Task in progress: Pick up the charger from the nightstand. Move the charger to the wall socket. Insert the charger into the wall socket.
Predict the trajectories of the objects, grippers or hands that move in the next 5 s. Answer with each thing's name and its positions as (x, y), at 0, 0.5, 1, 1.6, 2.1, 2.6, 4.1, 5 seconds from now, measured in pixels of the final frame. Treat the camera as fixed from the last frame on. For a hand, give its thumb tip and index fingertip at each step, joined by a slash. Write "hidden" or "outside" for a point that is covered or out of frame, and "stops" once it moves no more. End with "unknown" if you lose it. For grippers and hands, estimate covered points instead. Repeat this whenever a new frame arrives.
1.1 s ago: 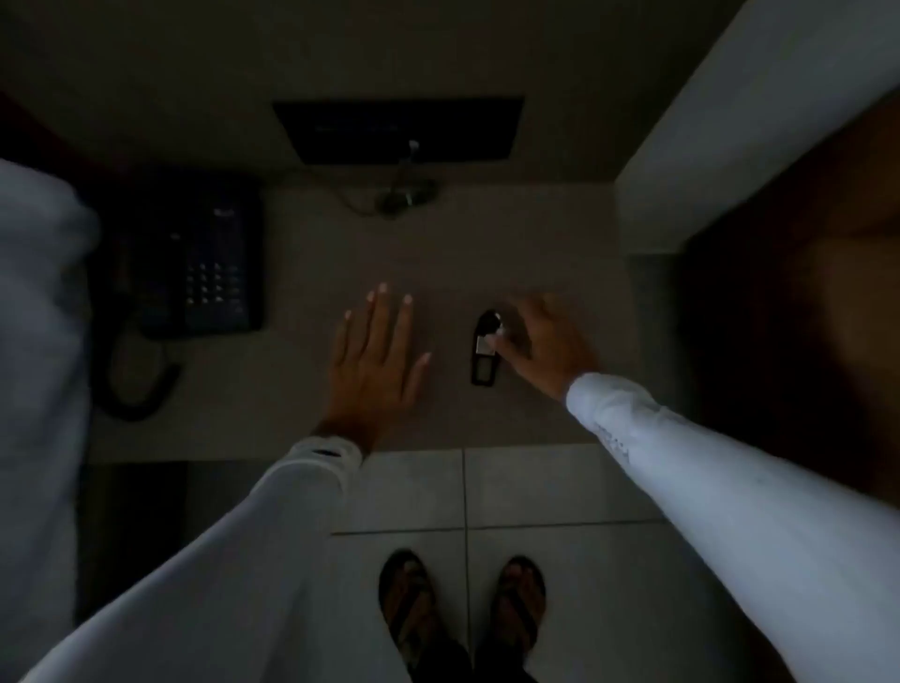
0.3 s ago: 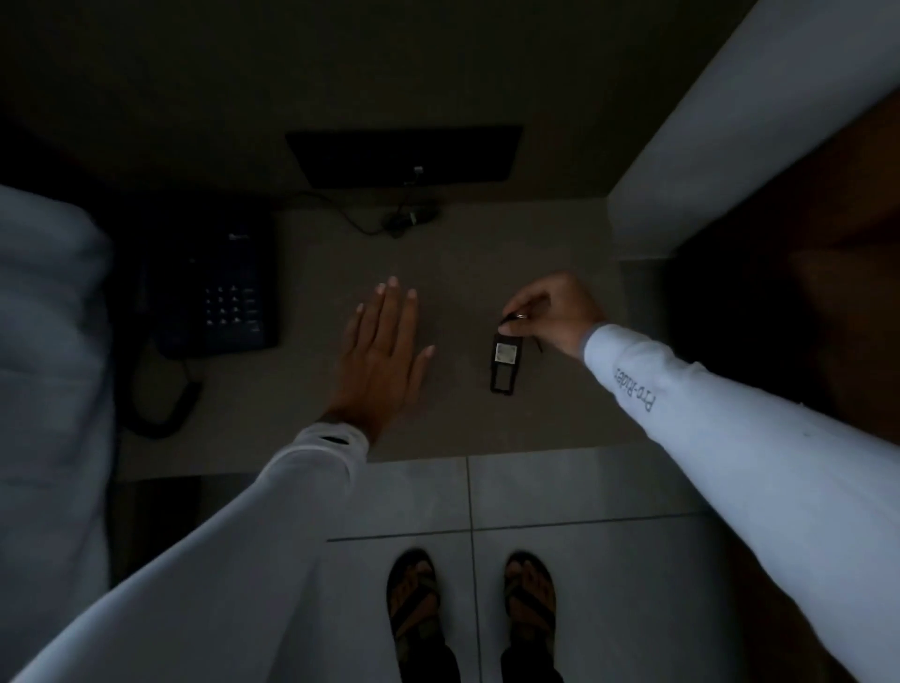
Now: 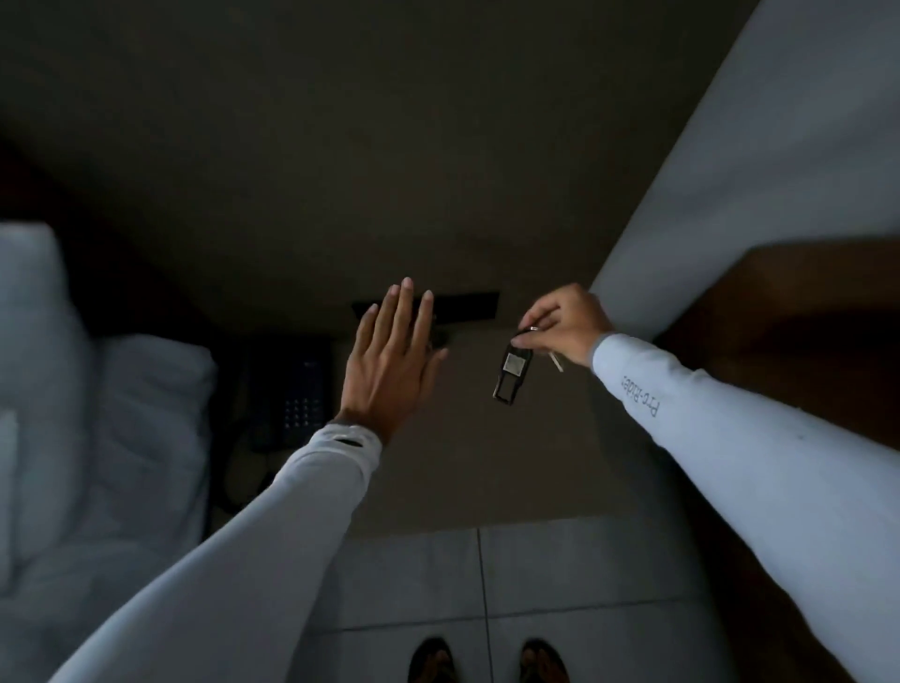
black key fob with key: (513, 368) outside hidden hidden hidden hidden hidden hidden
right hand: (514, 347)/(526, 335) outside unknown

